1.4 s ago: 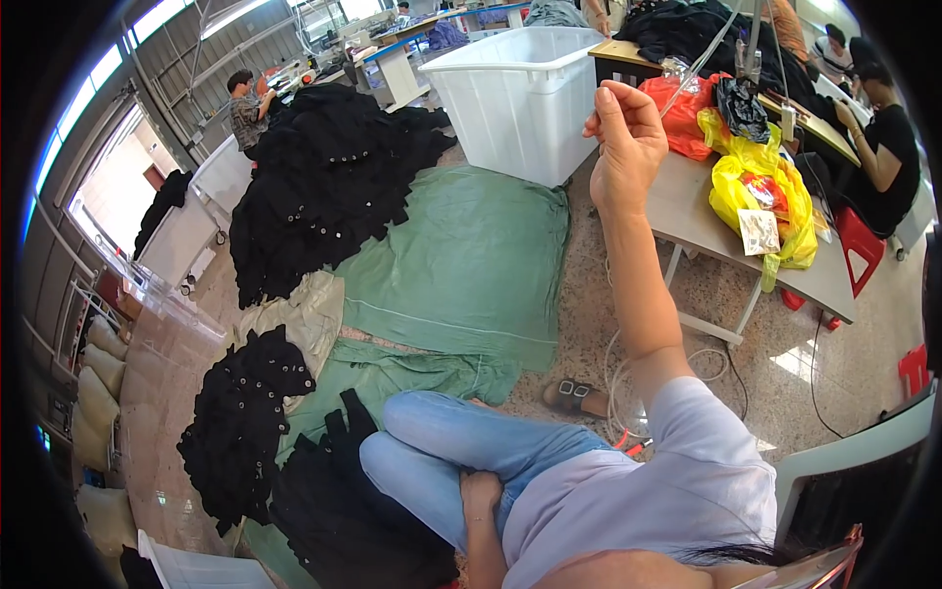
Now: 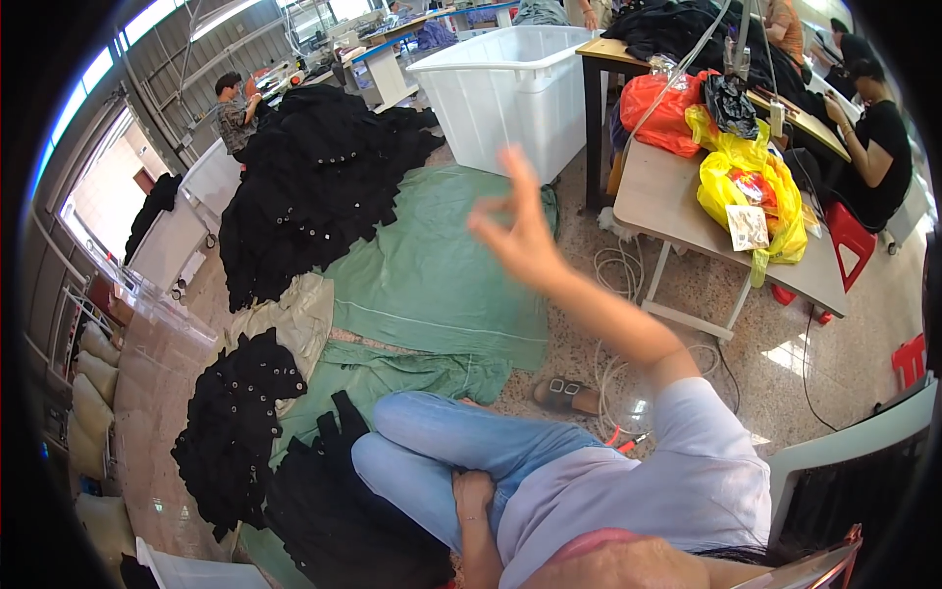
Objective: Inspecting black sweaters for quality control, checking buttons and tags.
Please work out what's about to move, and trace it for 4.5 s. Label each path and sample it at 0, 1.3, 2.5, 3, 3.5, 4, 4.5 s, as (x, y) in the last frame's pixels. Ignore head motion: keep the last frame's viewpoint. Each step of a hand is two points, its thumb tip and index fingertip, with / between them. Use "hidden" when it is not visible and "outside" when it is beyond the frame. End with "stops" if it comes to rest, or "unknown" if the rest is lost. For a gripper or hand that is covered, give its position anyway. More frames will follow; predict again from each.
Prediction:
left hand: (486, 480)/(483, 484) (483, 466)/(477, 443) (490, 480)/(488, 485) stops

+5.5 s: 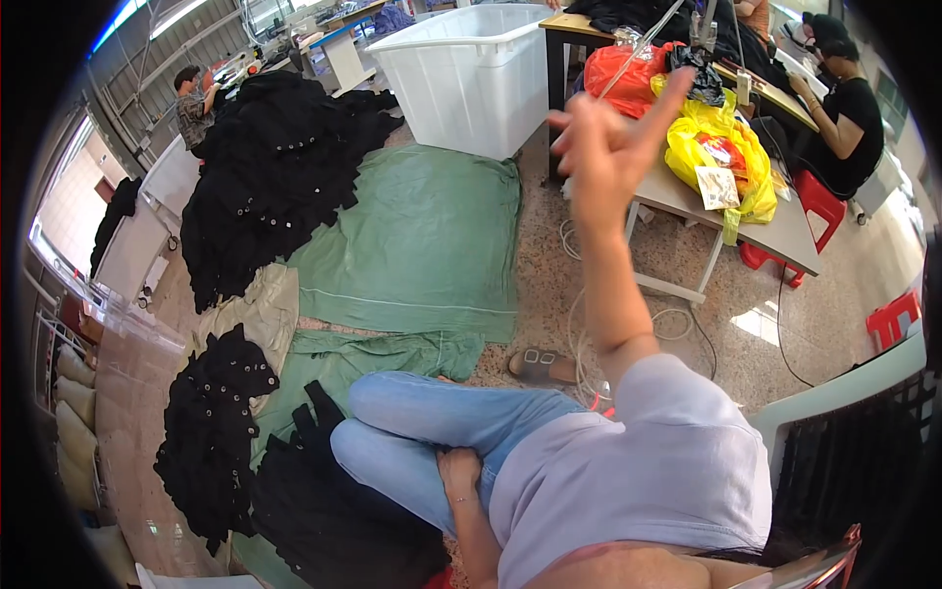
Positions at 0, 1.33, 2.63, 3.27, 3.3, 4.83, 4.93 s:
black buttoned knit sweater: (333, 515) (333, 515) (333, 515) (333, 515) (333, 515) (378, 498) (426, 459)
left hand: (469, 456)/(468, 461) (511, 449)/(551, 488) (465, 458)/(458, 447) (451, 473)/(431, 470) (437, 485)/(412, 486) (103, 471)/(115, 463) (270, 447)/(286, 473)
right hand: (563, 115)/(661, 81) (426, 501)/(267, 561) (396, 468)/(391, 463) (348, 497)/(353, 537) (357, 489)/(353, 518) (344, 384)/(323, 349) (410, 352)/(400, 339)

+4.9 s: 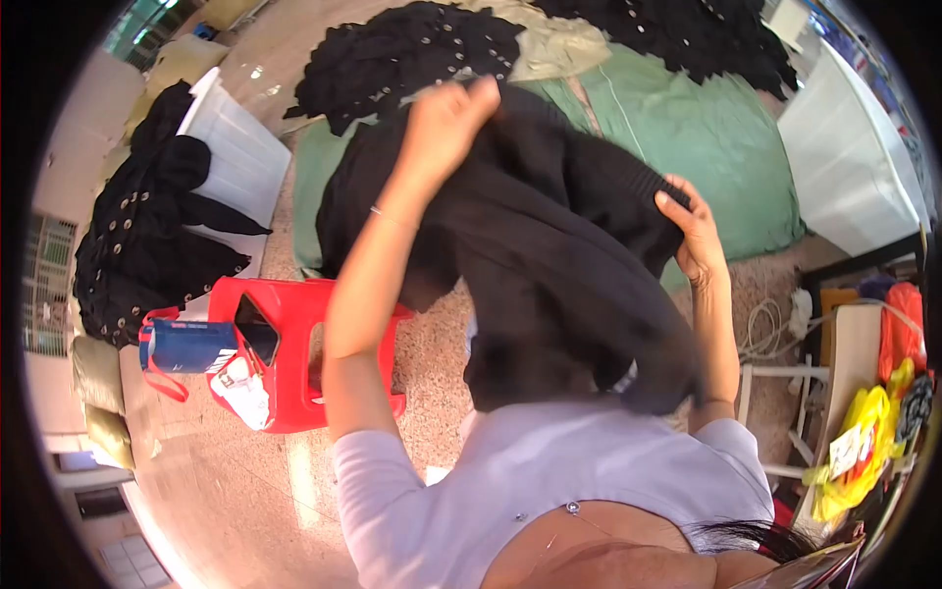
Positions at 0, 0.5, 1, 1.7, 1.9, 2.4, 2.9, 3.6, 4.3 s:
black buttoned knit sweater: (552, 250) (560, 283) (548, 224) (551, 308) (549, 311) (550, 315) (553, 297) (560, 269) (540, 304)
left hand: (496, 91)/(474, 118) (472, 239)/(466, 241) (325, 105)/(351, 101) (535, 216)/(544, 216) (537, 233)/(541, 223) (531, 244)/(531, 234) (495, 266)/(496, 263) (504, 204)/(512, 204) (547, 238)/(548, 216)
right hand: (657, 195)/(660, 180) (664, 272)/(661, 269) (804, 243)/(802, 236) (561, 254)/(553, 240) (561, 255)/(553, 241) (550, 261)/(564, 248) (599, 239)/(599, 217) (684, 217)/(690, 200) (563, 258)/(557, 217)

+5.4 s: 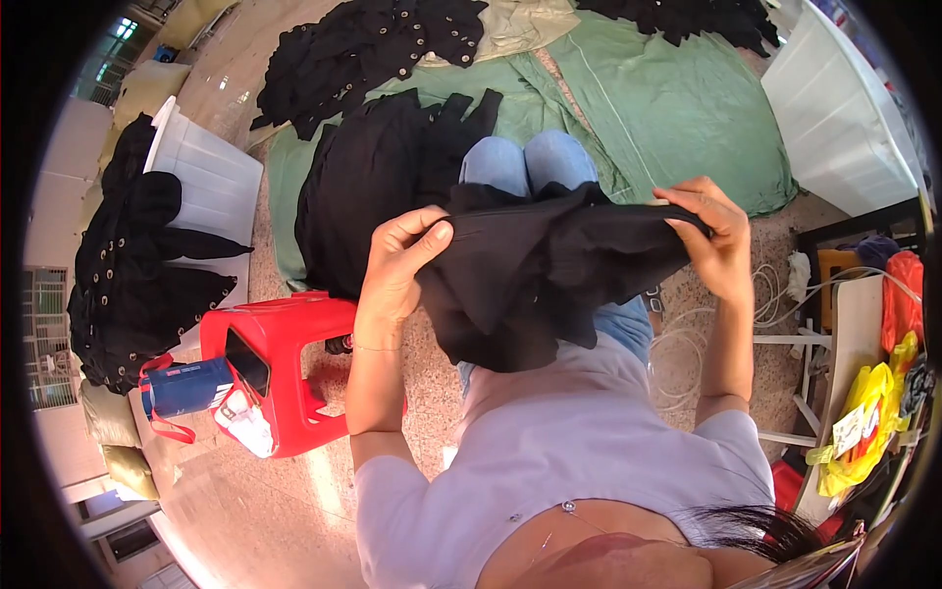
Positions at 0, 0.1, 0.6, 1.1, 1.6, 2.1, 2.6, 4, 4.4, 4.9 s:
black buttoned knit sweater: (533, 272) (535, 272) (523, 287) (523, 288) (523, 297) (522, 303) (536, 283) (522, 276) stops
left hand: (455, 229)/(461, 226) (471, 222)/(483, 218) (506, 213)/(513, 218) (506, 218)/(509, 220) (524, 246)/(522, 221) (508, 242)/(505, 232) (520, 263)/(525, 255) (392, 240)/(403, 230) (507, 213)/(514, 214) (505, 227)/(503, 208)
right hand: (668, 228)/(660, 196) (642, 235)/(638, 202) (554, 287)/(536, 261) (558, 275)/(545, 248) (552, 261)/(536, 242) (531, 263)/(539, 234) (536, 260)/(547, 228) (714, 220)/(721, 188) (564, 270)/(557, 251) (548, 269)/(539, 249)

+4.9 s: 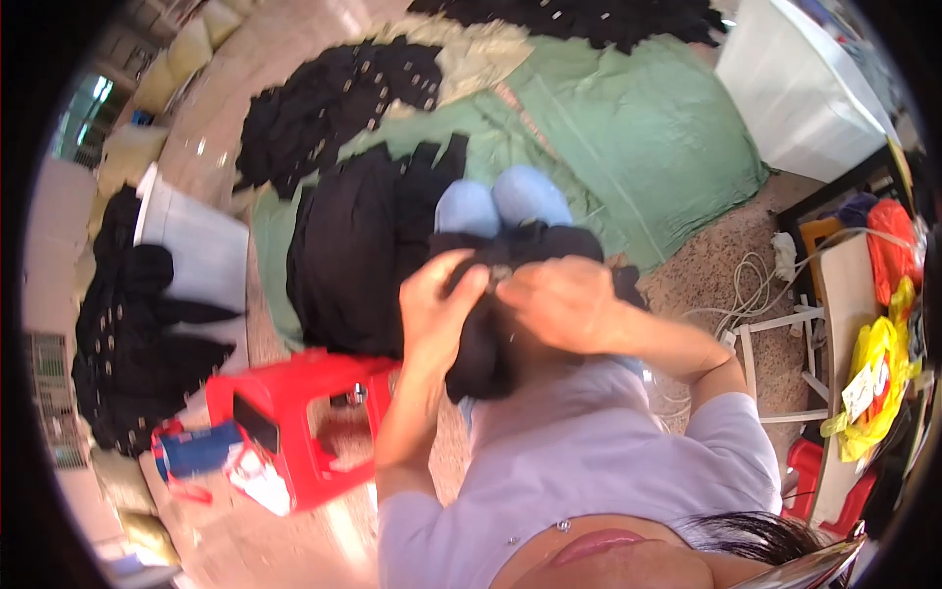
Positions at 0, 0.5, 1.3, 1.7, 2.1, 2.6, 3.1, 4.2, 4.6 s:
black buttoned knit sweater: (508, 317) (493, 330) (477, 308) (499, 310) (510, 324) (481, 308) (479, 301) (470, 323) (515, 299)
left hand: (481, 271)/(477, 254) (471, 289)/(464, 283) (398, 306)/(393, 302) (422, 305)/(422, 303) (482, 295)/(480, 294) (464, 300)/(456, 282) (457, 288)/(455, 276) (395, 295)/(393, 272) (476, 273)/(486, 265)
right hand: (526, 305)/(513, 288) (493, 307)/(501, 283) (562, 253)/(553, 229) (584, 252)/(582, 230) (522, 321)/(511, 311) (489, 315)/(482, 297) (477, 302)/(491, 283) (562, 270)/(554, 244) (536, 313)/(520, 293)

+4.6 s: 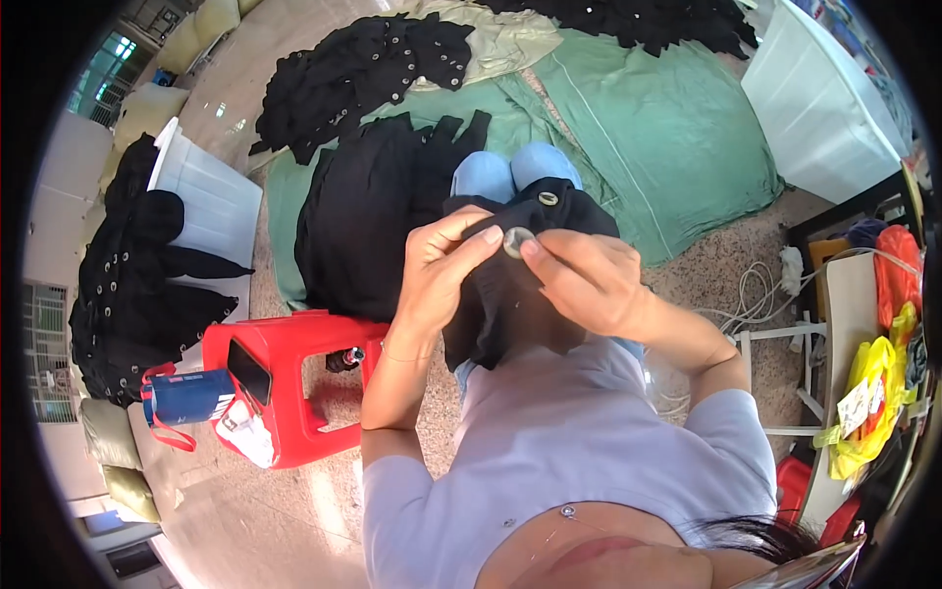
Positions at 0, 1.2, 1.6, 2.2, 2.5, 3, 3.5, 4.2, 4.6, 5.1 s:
black buttoned knit sweater: (523, 272) (530, 277) (553, 298) (529, 258) outside (278, 61) hidden hidden hidden hidden
black buttoned knit sweater: (365, 214) (365, 214) (365, 214) (365, 214) (365, 214) (365, 214) (381, 179) (517, 163) (526, 214) (527, 194)
left hand: (490, 228)/(501, 221) (503, 251)/(507, 226) (499, 314)/(485, 226) (390, 202)/(392, 193) (187, 45)/(161, 38) (399, 267)/(370, 246) (321, 228)/(320, 229) (427, 102)/(411, 84) (559, 321)/(549, 278) (556, 239)/(541, 205)
right hand: (547, 276)/(533, 250) (538, 265)/(527, 238) (625, 340)/(617, 312) (580, 198)/(560, 186) (318, 16)/outside (588, 202)/(586, 170) (572, 219)/(571, 192) (559, 101)/(548, 102) (619, 174)/(598, 166) (608, 166)/(596, 157)

